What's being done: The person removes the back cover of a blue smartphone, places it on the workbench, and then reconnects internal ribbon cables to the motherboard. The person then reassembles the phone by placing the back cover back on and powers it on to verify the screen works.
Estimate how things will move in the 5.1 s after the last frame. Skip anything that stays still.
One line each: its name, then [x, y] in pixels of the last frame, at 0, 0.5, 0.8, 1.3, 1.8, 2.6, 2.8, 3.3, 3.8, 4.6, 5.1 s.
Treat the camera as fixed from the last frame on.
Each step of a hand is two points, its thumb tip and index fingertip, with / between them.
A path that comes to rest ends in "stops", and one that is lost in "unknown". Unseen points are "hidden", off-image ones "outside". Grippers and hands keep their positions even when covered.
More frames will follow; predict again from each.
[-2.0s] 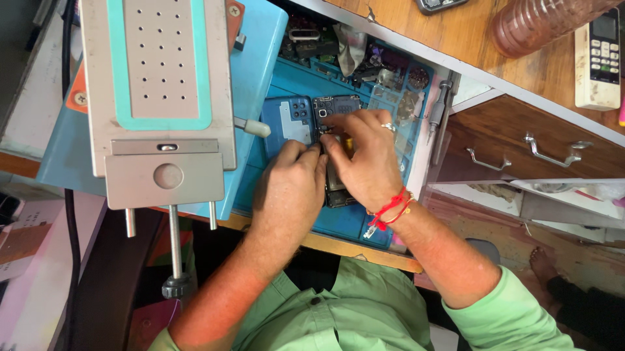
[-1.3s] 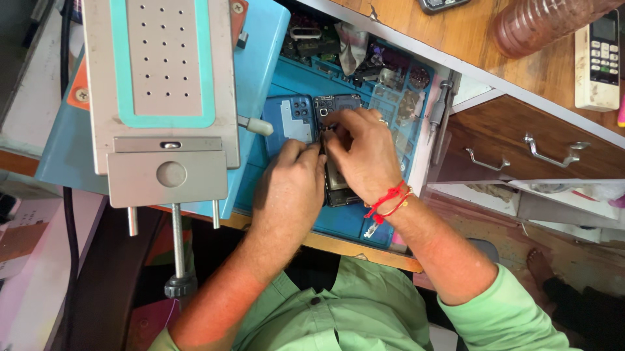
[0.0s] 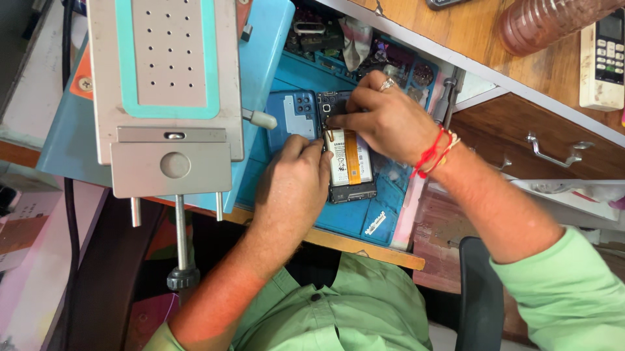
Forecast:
left hand: [328, 156]/[320, 146] [330, 155]/[321, 145] [329, 155]/[321, 145] [329, 155]/[320, 145] [329, 155]/[320, 146] [328, 155]/[319, 144] [328, 156]/[320, 145] [328, 155]/[319, 146] [328, 155]/[319, 145] [314, 146]/[312, 143] [316, 144]/[313, 141]
right hand: [354, 128]/[332, 123] [354, 122]/[334, 121] [353, 126]/[332, 124] [349, 134]/[335, 127] [357, 124]/[332, 121] [356, 132]/[332, 125] [347, 134]/[332, 126] [354, 131]/[328, 124] [349, 139]/[330, 126] [347, 140]/[334, 123] [453, 144]/[459, 135]

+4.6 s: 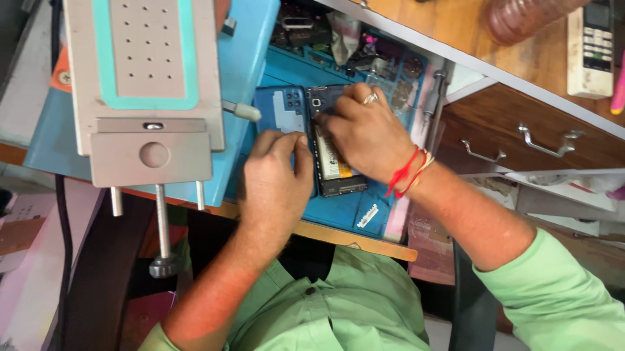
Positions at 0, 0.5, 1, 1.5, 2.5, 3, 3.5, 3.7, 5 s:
small dark metal connector bracket: hidden hidden hidden [364, 132] [341, 156] [338, 160] [337, 160] [336, 160] [329, 162]
left hand: [302, 139]/[299, 136] [303, 138]/[301, 135] [308, 141]/[302, 135] [307, 144]/[299, 137] [332, 165]/[328, 150] [332, 168]/[330, 153] [332, 168]/[329, 153] [331, 167]/[328, 153] [328, 166]/[326, 161]
right hand: [335, 133]/[321, 116] [441, 133]/[447, 125] [401, 144]/[401, 135] [366, 133]/[371, 128] [357, 158]/[352, 150] [348, 166]/[349, 156] [344, 166]/[349, 158] [344, 167]/[348, 158] [336, 170]/[334, 155]

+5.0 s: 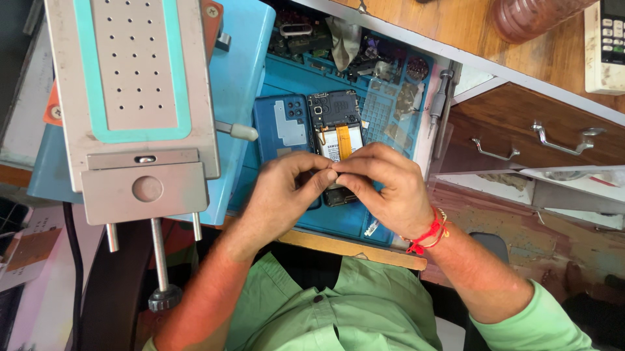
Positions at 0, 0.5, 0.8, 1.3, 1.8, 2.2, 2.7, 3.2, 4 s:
small dark metal connector bracket: [334, 171] [336, 168] [337, 165] [337, 166] [341, 154] [327, 122] [323, 122] [319, 120] [329, 119]
left hand: [333, 174]/[332, 169] [332, 173]/[330, 170] [329, 169]/[326, 166] [323, 164]/[325, 161] [308, 152]/[295, 149] [307, 139]/[306, 130] [317, 125]/[314, 115] [313, 121]/[310, 118] [325, 123]/[320, 112]
right hand: [341, 179]/[339, 164] [343, 174]/[346, 164] [345, 174]/[344, 159] [345, 173]/[345, 161] [350, 159]/[350, 149] [339, 126]/[336, 117] [334, 125]/[329, 117] [356, 116]/[352, 107] [344, 115]/[346, 110]

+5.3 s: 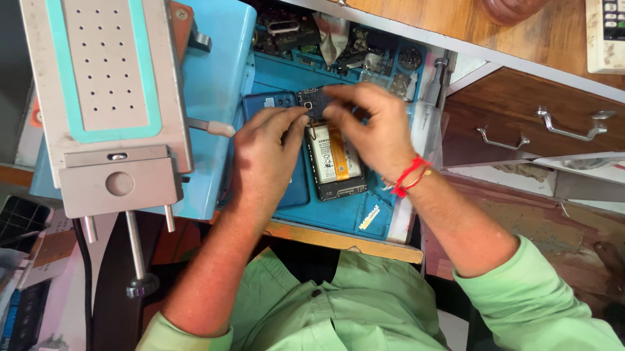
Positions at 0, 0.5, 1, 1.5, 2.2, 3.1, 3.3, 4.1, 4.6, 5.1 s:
left hand: [302, 119]/[300, 107] [305, 124]/[304, 120] [304, 127]/[306, 122] [304, 126]/[303, 122] [309, 126]/[308, 119] [298, 128]/[302, 119] [301, 133]/[306, 126] [304, 121]/[305, 120] [302, 112]/[293, 106] [303, 116]/[304, 108]
right hand: [332, 111]/[329, 96] [355, 94]/[352, 89] [355, 94]/[352, 89] [355, 95]/[352, 90] [351, 102]/[348, 95] [349, 104]/[348, 97] stops

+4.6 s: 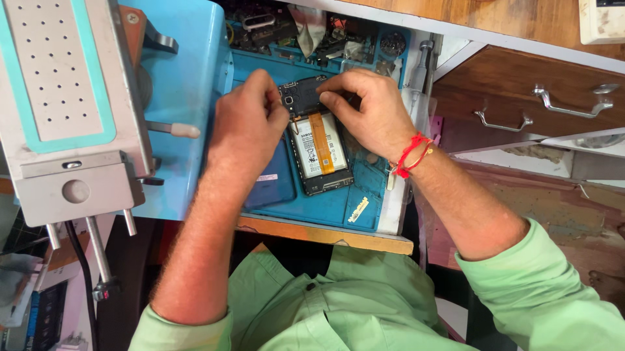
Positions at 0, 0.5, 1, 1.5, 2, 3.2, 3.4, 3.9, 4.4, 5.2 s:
left hand: [280, 106]/[269, 100] [281, 109]/[281, 102] [277, 106]/[279, 99] [287, 112]/[287, 103] [284, 116]/[283, 106] [287, 114]/[285, 110] [288, 114]/[286, 110] [289, 114]/[289, 111] [284, 118]/[285, 116] [296, 109]/[292, 108]
right hand: [326, 97]/[324, 90] [324, 97]/[324, 90] [323, 97]/[323, 90] [323, 97]/[322, 90] [323, 97]/[321, 90] [322, 98]/[320, 91] [321, 98]/[320, 91] [315, 112]/[311, 105] [314, 116]/[309, 105] [307, 109]/[305, 101]

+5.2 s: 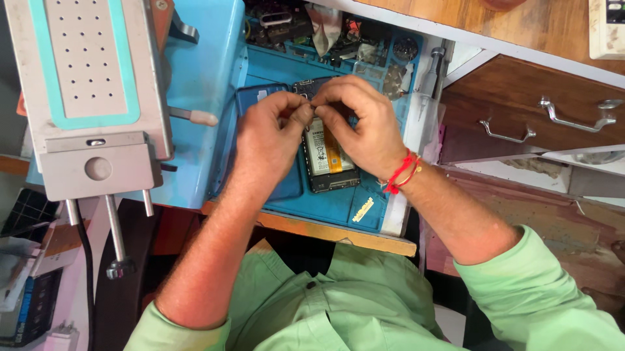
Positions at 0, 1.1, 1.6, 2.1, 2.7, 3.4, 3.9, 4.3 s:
left hand: [310, 109]/[306, 107] [279, 103]/[282, 98] [287, 114]/[288, 104] [273, 118]/[283, 83] [274, 118]/[288, 85] [272, 116]/[276, 95] [268, 123]/[267, 96] [270, 104]/[270, 93]
right hand: [322, 110]/[321, 102] [316, 118]/[314, 109] [318, 114]/[312, 106] [309, 140]/[308, 100] [304, 165]/[312, 101] [301, 117]/[297, 112] [295, 116]/[301, 105] [336, 107]/[338, 101]

